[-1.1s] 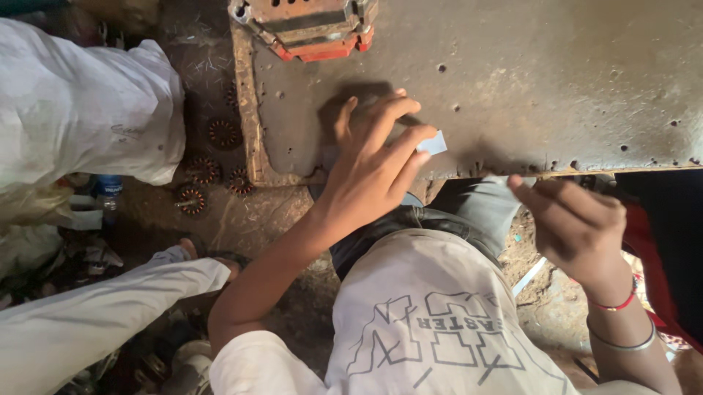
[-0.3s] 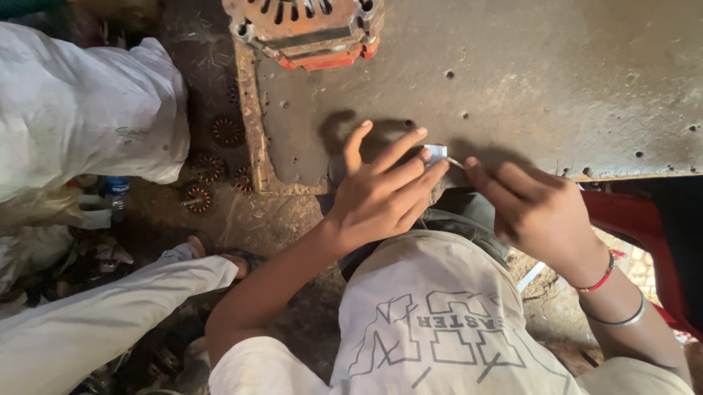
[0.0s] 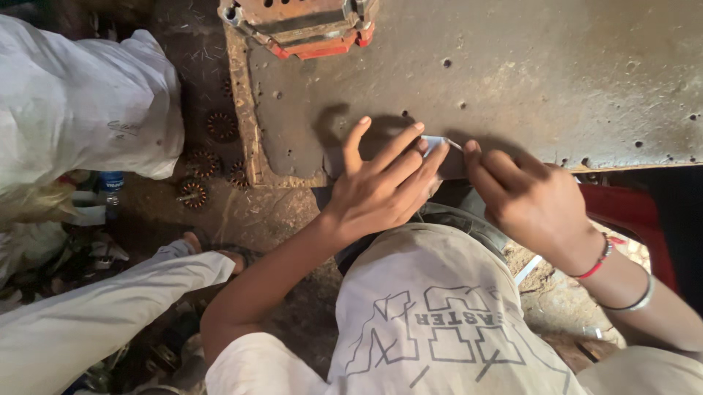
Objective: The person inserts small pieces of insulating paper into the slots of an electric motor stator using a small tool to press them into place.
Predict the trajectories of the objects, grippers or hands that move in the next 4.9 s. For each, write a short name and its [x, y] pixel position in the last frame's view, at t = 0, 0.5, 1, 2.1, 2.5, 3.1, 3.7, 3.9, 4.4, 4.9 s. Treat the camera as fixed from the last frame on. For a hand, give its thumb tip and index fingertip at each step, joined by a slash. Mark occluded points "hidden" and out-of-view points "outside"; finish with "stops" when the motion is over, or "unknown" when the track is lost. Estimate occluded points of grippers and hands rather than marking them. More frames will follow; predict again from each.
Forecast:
thin metal tool: [455, 145] [505, 145] [518, 137] [462, 155] [464, 146] [464, 148] [464, 150] [457, 160] [455, 164] [523, 147]
small white insulating paper piece: hidden hidden hidden [441, 145] [441, 147] [437, 152] [439, 147] [438, 146] [435, 140] [374, 66]
left hand: [433, 180]/[440, 151] [401, 140]/[422, 138] unknown
right hand: [501, 190]/[466, 147] [522, 160]/[513, 145] [527, 150]/[521, 134] [514, 191]/[475, 155] [506, 197]/[475, 148] [496, 236]/[467, 214] [510, 182]/[479, 153] [507, 197]/[471, 158] [497, 180]/[470, 161] [535, 159]/[531, 147]

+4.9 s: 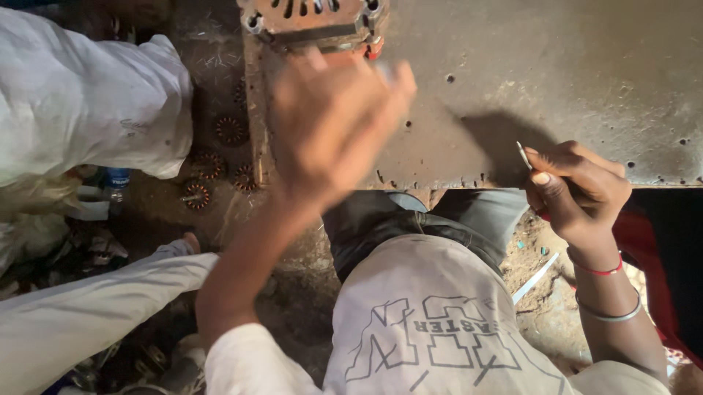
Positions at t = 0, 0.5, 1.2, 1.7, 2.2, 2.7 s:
thin metal tool: [525, 157] [534, 158] [528, 171] [460, 163] [448, 186] [467, 167]
left hand: [389, 93]/[394, 95] outside [420, 183]/[435, 167] [429, 196]/[442, 169] [433, 188]/[445, 160] [429, 172]/[435, 159]
right hand: [536, 169]/[533, 157] [543, 168]/[539, 155] [534, 178]/[531, 166] [504, 205]/[470, 164] [500, 207]/[460, 183] [509, 197]/[484, 168]

